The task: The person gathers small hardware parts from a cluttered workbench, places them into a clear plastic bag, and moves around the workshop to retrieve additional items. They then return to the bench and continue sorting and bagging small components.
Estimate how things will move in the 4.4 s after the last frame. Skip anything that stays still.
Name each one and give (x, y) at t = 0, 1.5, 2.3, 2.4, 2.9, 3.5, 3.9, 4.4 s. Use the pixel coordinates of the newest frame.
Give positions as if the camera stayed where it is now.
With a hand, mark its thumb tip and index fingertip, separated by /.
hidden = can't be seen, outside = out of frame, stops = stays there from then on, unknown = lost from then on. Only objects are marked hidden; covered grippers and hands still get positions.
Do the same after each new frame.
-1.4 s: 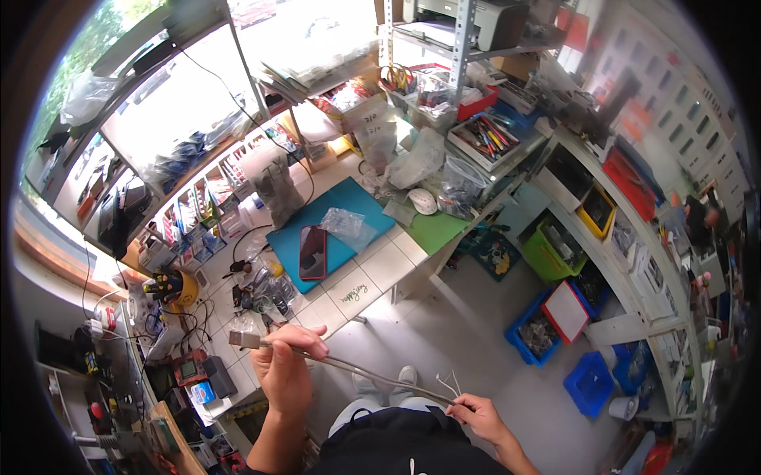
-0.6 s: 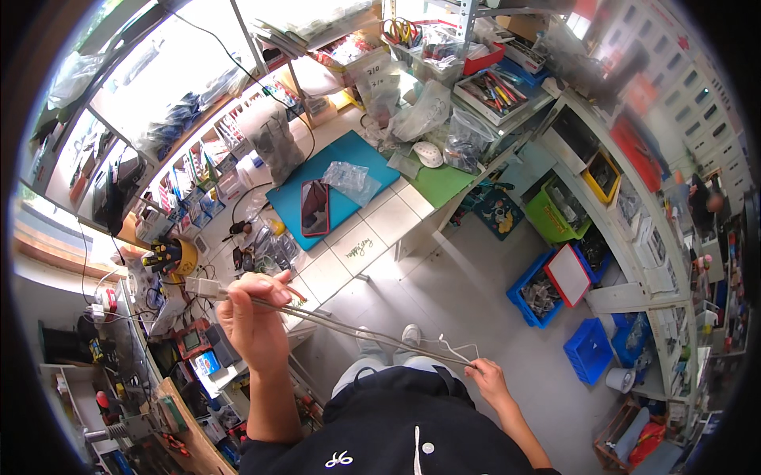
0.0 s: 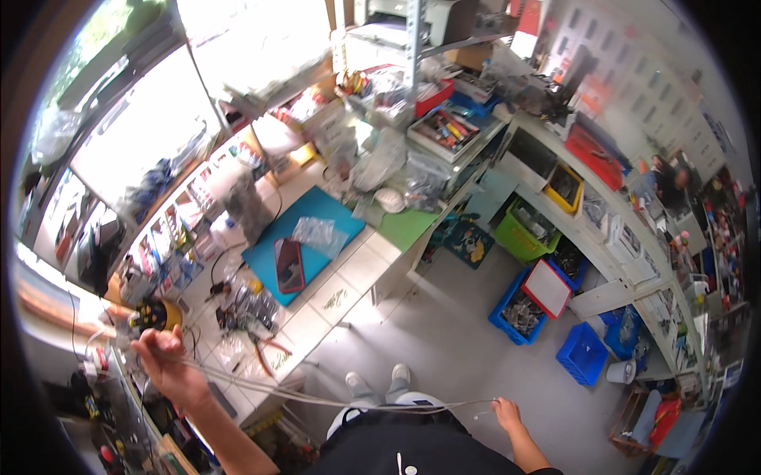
grey USB cable: (327, 401) (548, 221) (516, 134) (517, 121) (489, 101) (492, 97) stops
clear parts bag labelled 430: hidden outside outside outside outside (460, 0) (493, 18) (519, 30)
left hand: (134, 348)/(149, 333) (544, 216)/(542, 224) (484, 120)/(477, 141) (487, 104)/(484, 123) (499, 91)/(501, 112) (498, 82)/(501, 101) (492, 78)/(493, 95) (489, 76)/(487, 90)
right hand: (495, 403)/(496, 406) (555, 225)/(555, 225) (546, 137)/(544, 143) (537, 124)/(535, 129) (525, 53)/(523, 55) outside/(467, 0) (502, 5)/(497, 5) (529, 20)/(523, 20)

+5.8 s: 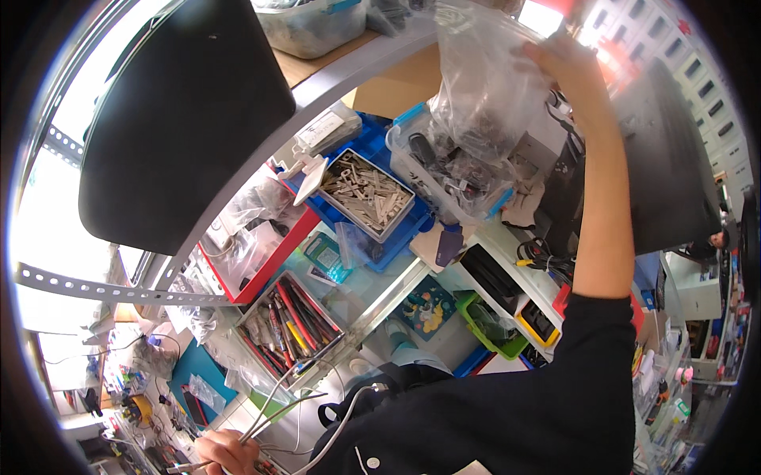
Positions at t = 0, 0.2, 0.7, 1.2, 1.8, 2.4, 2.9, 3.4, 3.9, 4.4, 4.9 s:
grey USB cable: (283, 398) (285, 395) (290, 404) (287, 413) (283, 425) (277, 429) (281, 421) (299, 411) (316, 410) (327, 431) outside
clear zip bag of dark parts: (485, 89) (478, 84) (495, 93) (518, 118) (525, 127) (510, 113) (477, 113) (480, 107) (480, 107) (480, 107) hidden
left hand: (209, 469)/(234, 473) outside outside outside outside outside outside (288, 447)/(291, 457) (323, 438)/(331, 444) (312, 443)/(321, 449) outside
right hand: (530, 51)/(531, 56) (519, 30)/(522, 43) (542, 58)/(536, 61) (586, 63)/(577, 62) (604, 38)/(584, 34) (544, 23)/(530, 22) (529, 82)/(517, 79) (373, 430)/(340, 413) (361, 448)/(359, 439) (356, 417)/(365, 425) (297, 438)/(305, 460)

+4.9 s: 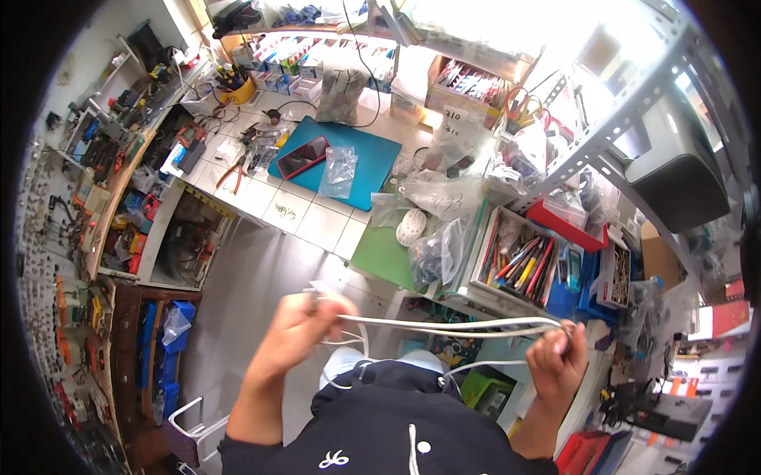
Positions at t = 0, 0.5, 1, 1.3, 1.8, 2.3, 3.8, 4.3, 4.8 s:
grey USB cable: (446, 327) (164, 297) (164, 222) (175, 171) (182, 129) (234, 127) (271, 145) (236, 85) (211, 95)
left hand: (337, 305)/(351, 320) (110, 320)/(129, 313) (67, 350)/(74, 348) (52, 309)/(58, 307) (71, 153)/(70, 167) (186, 62)/(185, 71) (252, 76)/(263, 82) (238, 66)/(259, 64) (142, 70)/(144, 72)
right hand: (581, 327)/(557, 346) (323, 210)/(283, 231) (358, 95)/(345, 102) (382, 70)/(372, 74) (427, 147)/(415, 166) (398, 172)/(394, 179) (357, 157)/(365, 153) (240, 138)/(239, 146) (322, 119)/(304, 119)

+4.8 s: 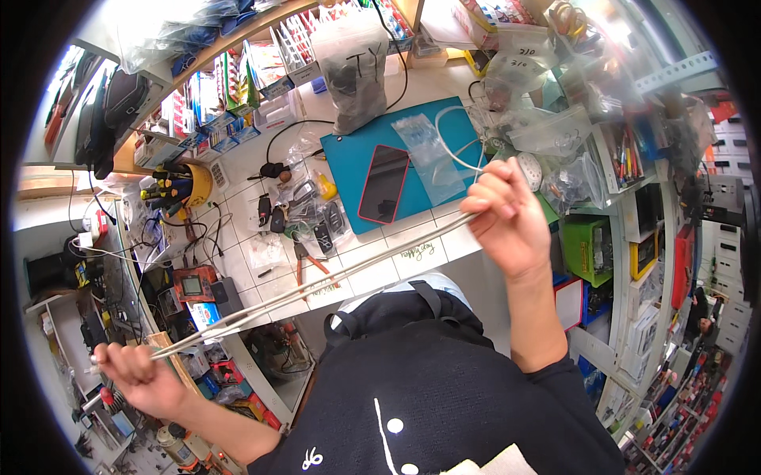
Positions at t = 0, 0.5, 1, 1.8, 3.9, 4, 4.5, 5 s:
grey USB cable: (327, 281) (392, 293) (424, 202) (468, 244) (223, 393) (205, 403) (156, 383) (235, 371)
left hand: (99, 366)/(105, 365) (123, 397)/(122, 388) (198, 249)/(218, 240) (443, 197)/(461, 216) (97, 421)/(116, 415) (106, 427)/(132, 419) (116, 416)/(145, 423) (233, 374)/(277, 408)
right hand: (513, 158)/(513, 178) (605, 160)/(595, 161) (607, 155)/(604, 145) (520, 199)/(496, 163) unknown

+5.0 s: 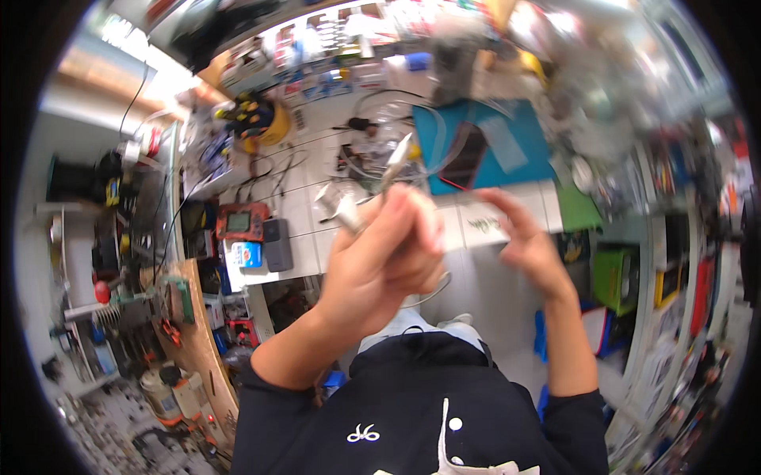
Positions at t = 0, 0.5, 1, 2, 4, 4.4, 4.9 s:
grey USB cable: (398, 178) (589, 381) (589, 442) outside outside outside outside
left hand: (390, 185)/(429, 244) (584, 336)/(611, 296) (607, 441)/(599, 445) outside outside outside outside
right hand: (502, 251)/(494, 207) (588, 414)/(585, 410) (560, 452)/(556, 449) outside outside stops

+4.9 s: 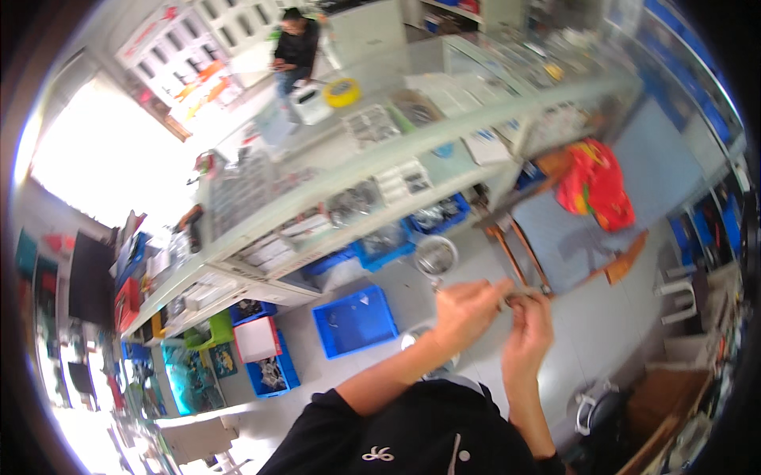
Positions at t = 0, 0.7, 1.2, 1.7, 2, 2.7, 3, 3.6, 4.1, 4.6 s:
grey USB cable: (518, 296) (537, 307) (534, 271) (530, 266) (522, 242) (518, 251) (505, 275) (482, 312) (448, 340) (430, 298)
left hand: (497, 302)/(511, 285) (519, 313)/(525, 301) (519, 279)/(518, 274) (529, 270)/(524, 274) (528, 250)/(524, 254) (500, 276)/(505, 260) (501, 291)/(503, 278) (479, 329)/(474, 323) (411, 339)/(434, 318) (389, 300)/(392, 278)
right hand: (523, 305)/(518, 297) (542, 296)/(546, 287) (537, 273)/(556, 261) (537, 267)/(547, 259) (533, 251)/(532, 225) (519, 251)/(516, 237) (526, 274)/(512, 269) (483, 311)/(488, 320) (490, 339)/(498, 352) (475, 312)/(470, 314)

